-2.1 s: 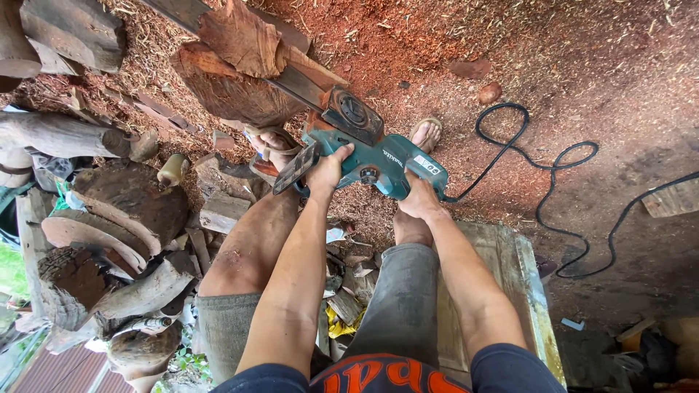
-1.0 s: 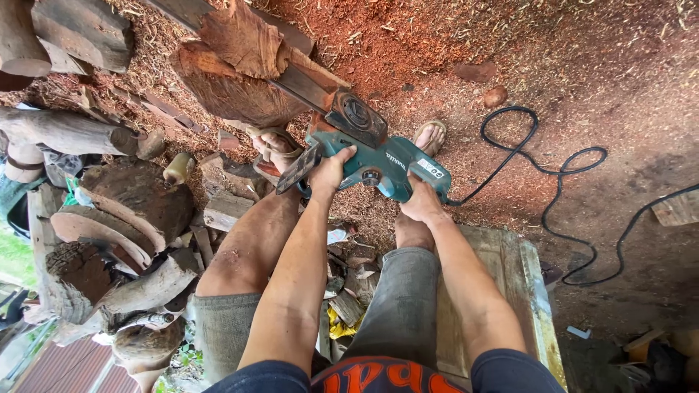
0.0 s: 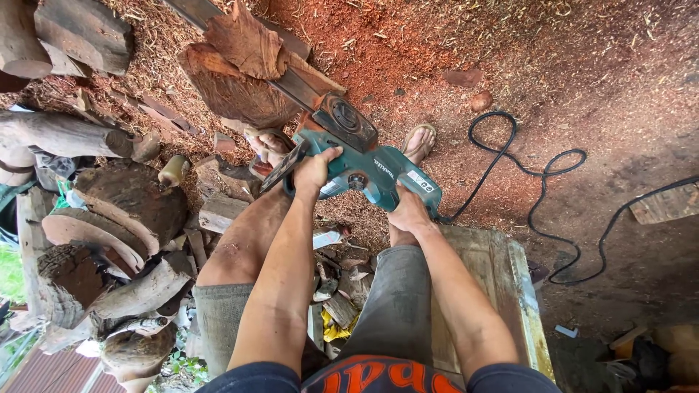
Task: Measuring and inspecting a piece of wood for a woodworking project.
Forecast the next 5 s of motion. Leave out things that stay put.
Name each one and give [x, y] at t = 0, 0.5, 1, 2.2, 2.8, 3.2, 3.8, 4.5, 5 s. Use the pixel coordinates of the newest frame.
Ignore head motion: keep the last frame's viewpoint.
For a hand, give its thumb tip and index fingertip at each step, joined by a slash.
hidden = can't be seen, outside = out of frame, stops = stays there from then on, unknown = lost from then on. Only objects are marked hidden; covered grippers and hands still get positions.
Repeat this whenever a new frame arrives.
left hand: [338, 149]/[329, 161] [336, 147]/[325, 163] [335, 146]/[325, 159] [334, 143]/[327, 154] [331, 142]/[328, 151] [329, 141]/[328, 148] [329, 140]/[327, 149] [330, 140]/[330, 146] [336, 139]/[327, 152]

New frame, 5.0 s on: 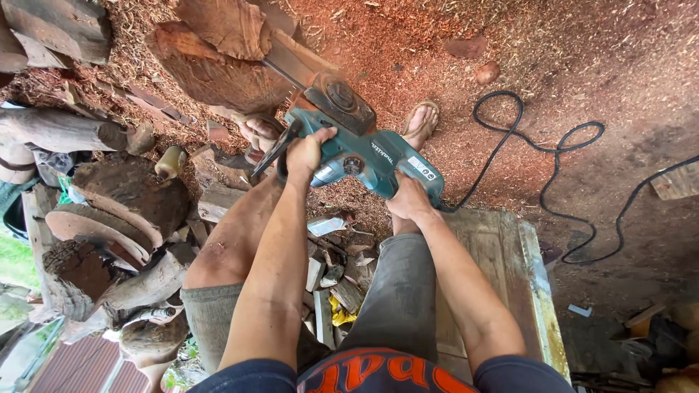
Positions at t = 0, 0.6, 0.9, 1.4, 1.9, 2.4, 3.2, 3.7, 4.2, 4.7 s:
teal electric chainsaw: [341, 129] [341, 129] [339, 129] [344, 128] [415, 88] [467, 15] [485, 23] stops
large triangular reddish wood block: [216, 74] [216, 74] [216, 74] [216, 74] [216, 74] [216, 74] [210, 83] [222, 131] [243, 141] [219, 176]
left hand: [331, 130]/[323, 143] [335, 132]/[324, 143] [335, 132]/[325, 142] [340, 134]/[326, 147] [432, 112]/[417, 112] [481, 33]/[453, 47] [200, 112]/[203, 111] [232, 169]/[233, 152] [246, 172]/[250, 159] [244, 177]/[261, 178]
right hand: [388, 197]/[391, 175] [390, 193]/[393, 168] [391, 193]/[396, 163] [394, 189]/[394, 162] [453, 157]/[465, 133] [480, 100]/[504, 83] [394, 164]/[409, 131] [316, 125]/[303, 100] [319, 131]/[307, 107] [287, 172]/[265, 144]

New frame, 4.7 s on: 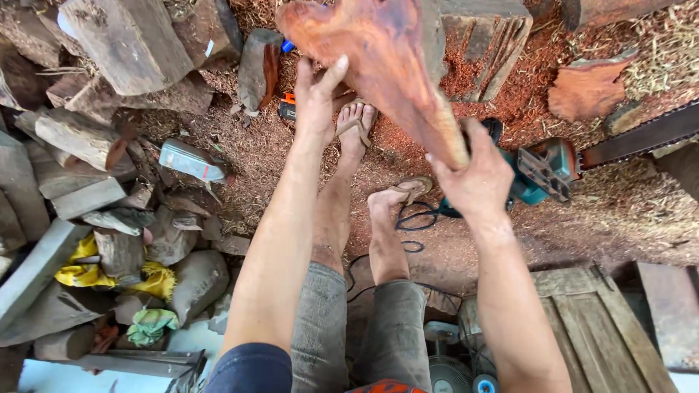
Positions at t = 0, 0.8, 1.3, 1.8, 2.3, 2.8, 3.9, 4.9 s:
large triangular reddish wood block: [377, 60] [471, 79] [478, 80] [396, 97] [432, 137] [460, 103] [412, 73] [436, 67]
left hand: [345, 60]/[307, 45] [448, 115]/[416, 71] [452, 137]/[421, 88] [367, 128]/[367, 74] [396, 168]/[417, 104] [423, 138]/[413, 94] [331, 101]/[329, 86] [323, 72]/[335, 66]
right hand: [430, 155]/[462, 122] [418, 193]/[430, 173] [496, 119]/[517, 65] [406, 147]/[441, 110] [442, 188]/[537, 126] [537, 107]/[531, 81] [536, 47]/[581, 4] [547, 72]/[554, 61]

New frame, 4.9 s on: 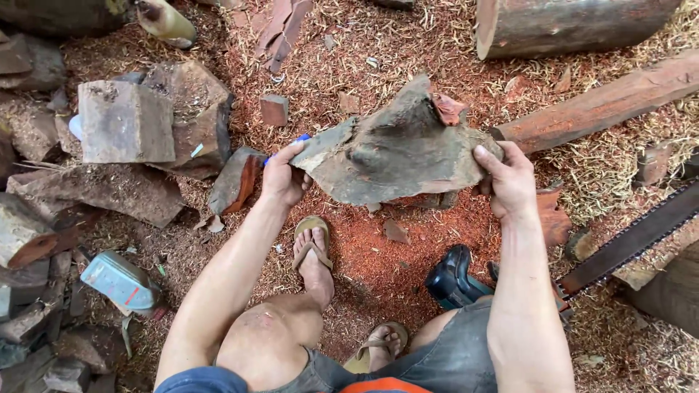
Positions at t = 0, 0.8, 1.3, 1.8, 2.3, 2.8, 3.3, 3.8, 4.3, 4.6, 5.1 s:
large triangular reddish wood block: [393, 151] [399, 150] [393, 160] [398, 176] [400, 177] [389, 200] [366, 208] [353, 174] [401, 172] [399, 161] [428, 177]
left hand: [298, 142]/[309, 142] [307, 126]/[320, 126] [314, 125]/[315, 129] [318, 155]/[311, 144] [317, 141]/[321, 147] [318, 159]/[313, 161] [232, 153]/[246, 131] [323, 82]/[337, 65] [426, 72]/[413, 53] [375, 77]/[375, 63] [385, 242]/[384, 194]
right hand: [479, 147]/[483, 145] [476, 158]/[482, 155] [474, 163]/[482, 153] [491, 154]/[508, 136] [443, 172]/[488, 146] [415, 224]/[464, 192] [356, 289]/[407, 257] [434, 232]/[407, 227] [407, 217]/[445, 161] [417, 209]/[441, 169] [437, 221]/[468, 185]

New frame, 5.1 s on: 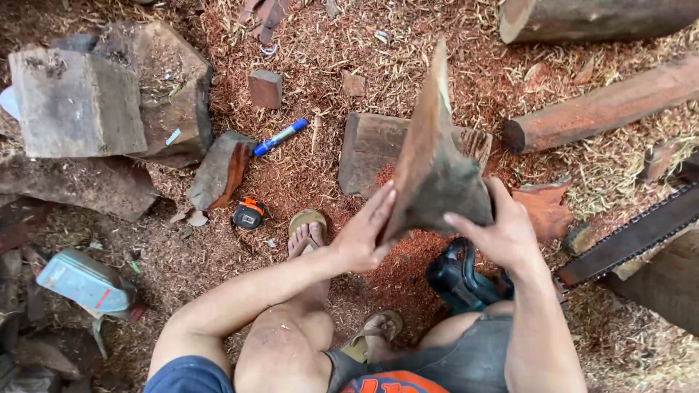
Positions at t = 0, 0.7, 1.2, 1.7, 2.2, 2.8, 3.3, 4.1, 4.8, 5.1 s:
large triangular reddish wood block: [437, 169] [457, 160] [427, 175] [371, 177] [385, 186] [398, 192] [407, 183] [471, 182] [475, 148] [432, 169]
left hand: [384, 236]/[389, 187] [411, 230]/[402, 181] [382, 230]/[387, 181] [327, 180]/[326, 144] [329, 191]/[329, 157] [324, 189]/[320, 160] [341, 210]/[322, 176] [403, 288]/[413, 223] [450, 311]/[467, 292] [465, 355]/[481, 340]
right hand: [446, 219]/[479, 180] [467, 207]/[488, 169] [431, 246]/[473, 186] [472, 217]/[490, 196] [470, 222]/[487, 187] [442, 241]/[448, 205] [393, 245]/[438, 191] [517, 212]/[529, 199] [538, 173]/[528, 163] [493, 185]/[484, 176]

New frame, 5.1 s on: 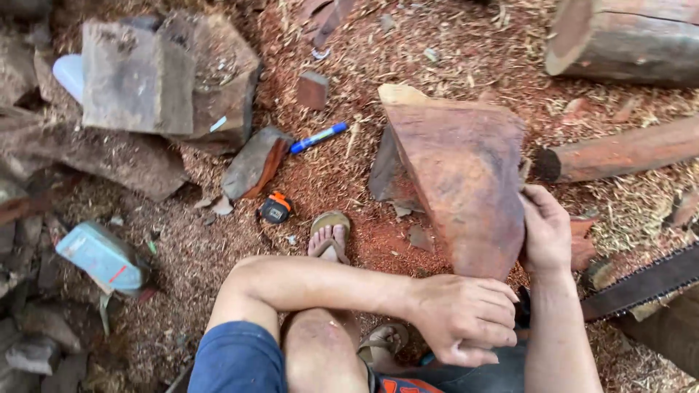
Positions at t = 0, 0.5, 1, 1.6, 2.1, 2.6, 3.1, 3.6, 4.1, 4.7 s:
large triangular reddish wood block: [464, 175] [472, 177] [526, 190] [544, 213] [527, 200] [480, 204] stops
orange and black tape measure: [275, 207] [275, 207] [275, 207] [275, 207] [275, 207] [275, 207] [275, 207] [308, 196] [540, 231] [353, 182]
left hand: [489, 359]/[508, 344] [431, 190]/[416, 142] [457, 209]/[451, 186] [486, 233]/[486, 197] [467, 232]/[466, 192] [364, 175]/[360, 170] [275, 179]/[263, 178] [314, 213]/[301, 157] [514, 247]/[629, 138] [386, 171]/[377, 167]
right hand: [523, 198]/[514, 188] [516, 213]/[505, 198] [591, 222]/[559, 206] [603, 239]/[572, 221] [593, 238]/[564, 212] [494, 266]/[485, 247] [588, 271]/[581, 262] [634, 265]/[633, 256] [552, 232]/[555, 203] [526, 205]/[528, 193]

